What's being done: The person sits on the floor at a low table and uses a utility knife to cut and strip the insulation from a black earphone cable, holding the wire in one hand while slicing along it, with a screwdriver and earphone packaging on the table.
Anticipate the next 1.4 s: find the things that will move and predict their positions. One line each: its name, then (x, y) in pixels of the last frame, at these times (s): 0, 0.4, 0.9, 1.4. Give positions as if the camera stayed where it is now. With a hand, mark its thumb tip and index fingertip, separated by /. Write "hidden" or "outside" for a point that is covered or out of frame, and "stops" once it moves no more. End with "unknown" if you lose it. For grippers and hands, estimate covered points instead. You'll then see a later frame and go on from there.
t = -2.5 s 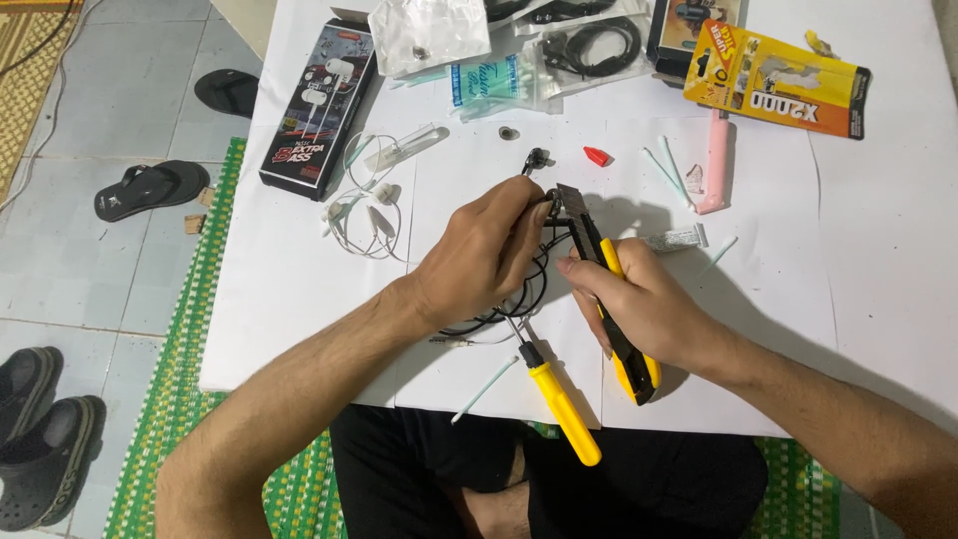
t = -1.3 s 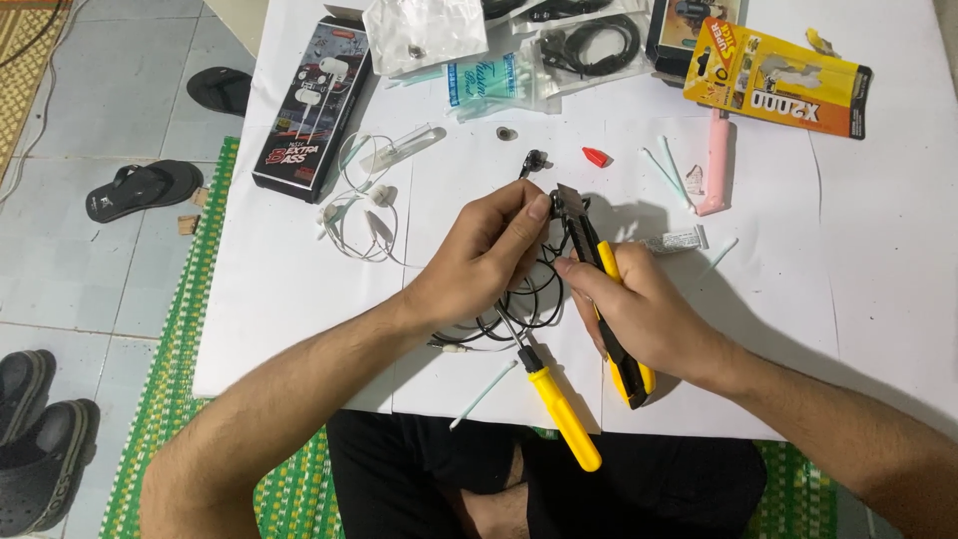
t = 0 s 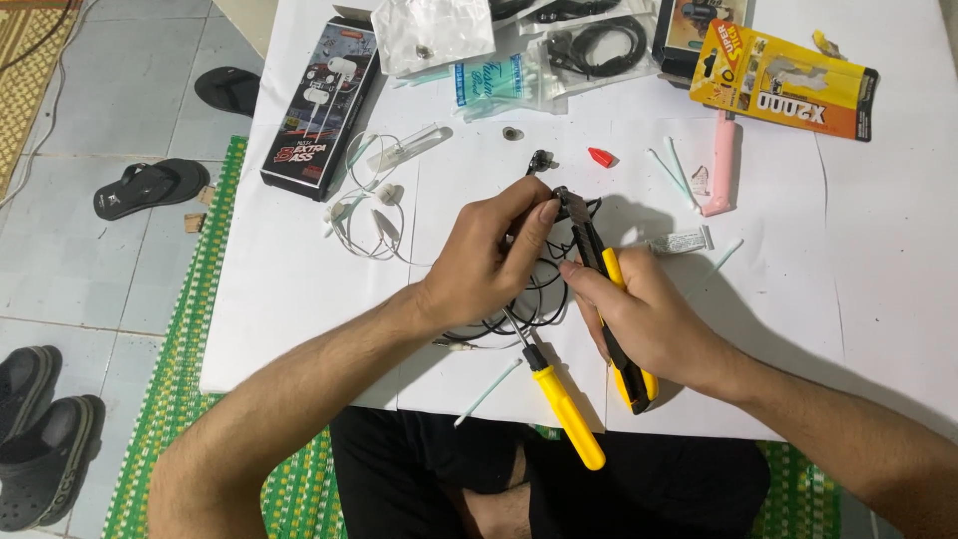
left hand: (550, 204)/(560, 222) (553, 207)/(564, 224) (549, 213)/(559, 226) (545, 223)/(555, 224)

